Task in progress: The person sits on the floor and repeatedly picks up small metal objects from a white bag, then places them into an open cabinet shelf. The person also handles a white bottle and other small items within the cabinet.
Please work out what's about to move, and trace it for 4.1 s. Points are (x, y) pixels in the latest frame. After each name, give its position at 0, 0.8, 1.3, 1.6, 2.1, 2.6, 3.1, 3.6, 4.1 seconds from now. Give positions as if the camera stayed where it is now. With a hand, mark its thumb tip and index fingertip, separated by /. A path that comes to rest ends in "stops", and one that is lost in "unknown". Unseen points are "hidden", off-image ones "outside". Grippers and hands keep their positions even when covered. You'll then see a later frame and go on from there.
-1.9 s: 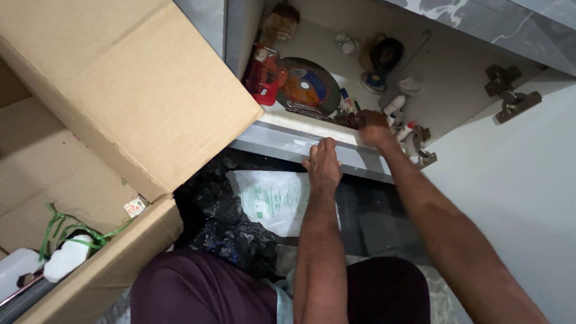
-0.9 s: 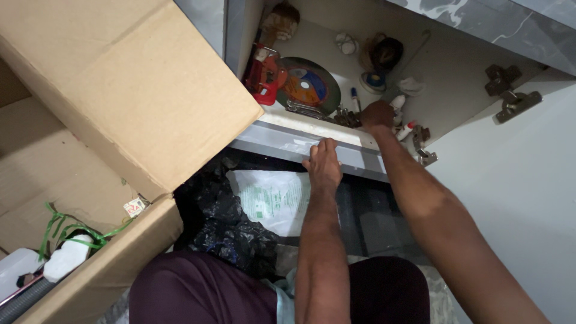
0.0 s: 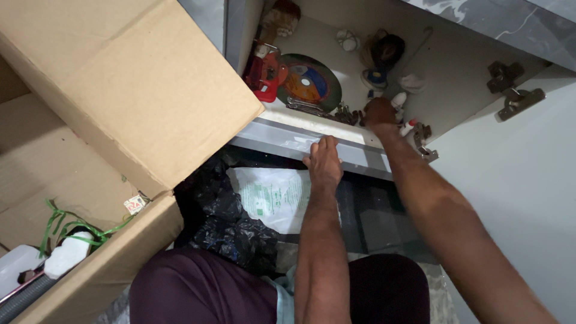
right hand: (366, 119)/(369, 113) (372, 116)/(369, 113) (364, 118)/(360, 107) (359, 127)/(361, 122) (357, 121)/(357, 113) stops

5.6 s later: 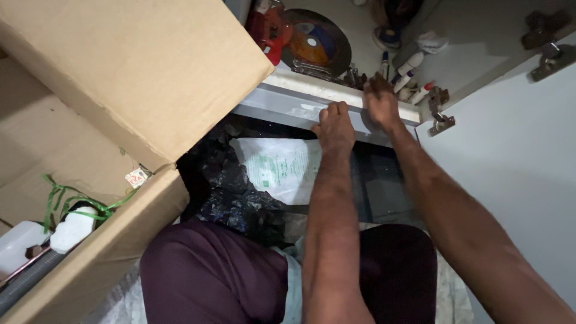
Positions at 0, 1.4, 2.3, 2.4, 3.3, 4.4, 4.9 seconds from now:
left hand: (345, 121)/(344, 109) (345, 129)/(343, 95) stops
right hand: (368, 83)/(374, 74) (363, 87)/(370, 84) (346, 82)/(359, 74) (346, 82)/(358, 73) (354, 84)/(359, 85) (354, 90)/(347, 81) (349, 89)/(346, 85)

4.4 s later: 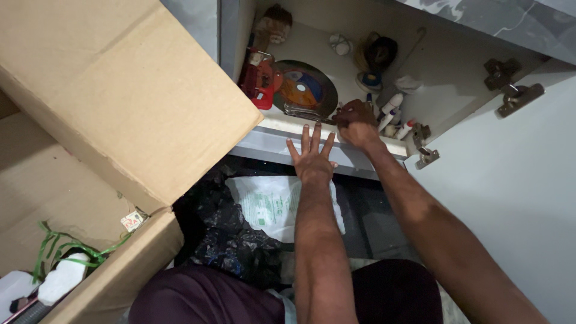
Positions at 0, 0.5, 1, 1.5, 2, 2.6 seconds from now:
bunch of small metal bits: (339, 114) (337, 117) (352, 119) stops
left hand: (337, 163)/(333, 132) (336, 163)/(332, 134) (335, 162)/(328, 147) (335, 161)/(327, 143) (331, 158)/(327, 131) (319, 192)/(320, 156)
right hand: (340, 126)/(334, 118) (336, 125)/(333, 121) (315, 117)/(316, 102) (310, 118)/(311, 104) (315, 124)/(321, 104) (319, 147)/(322, 131)

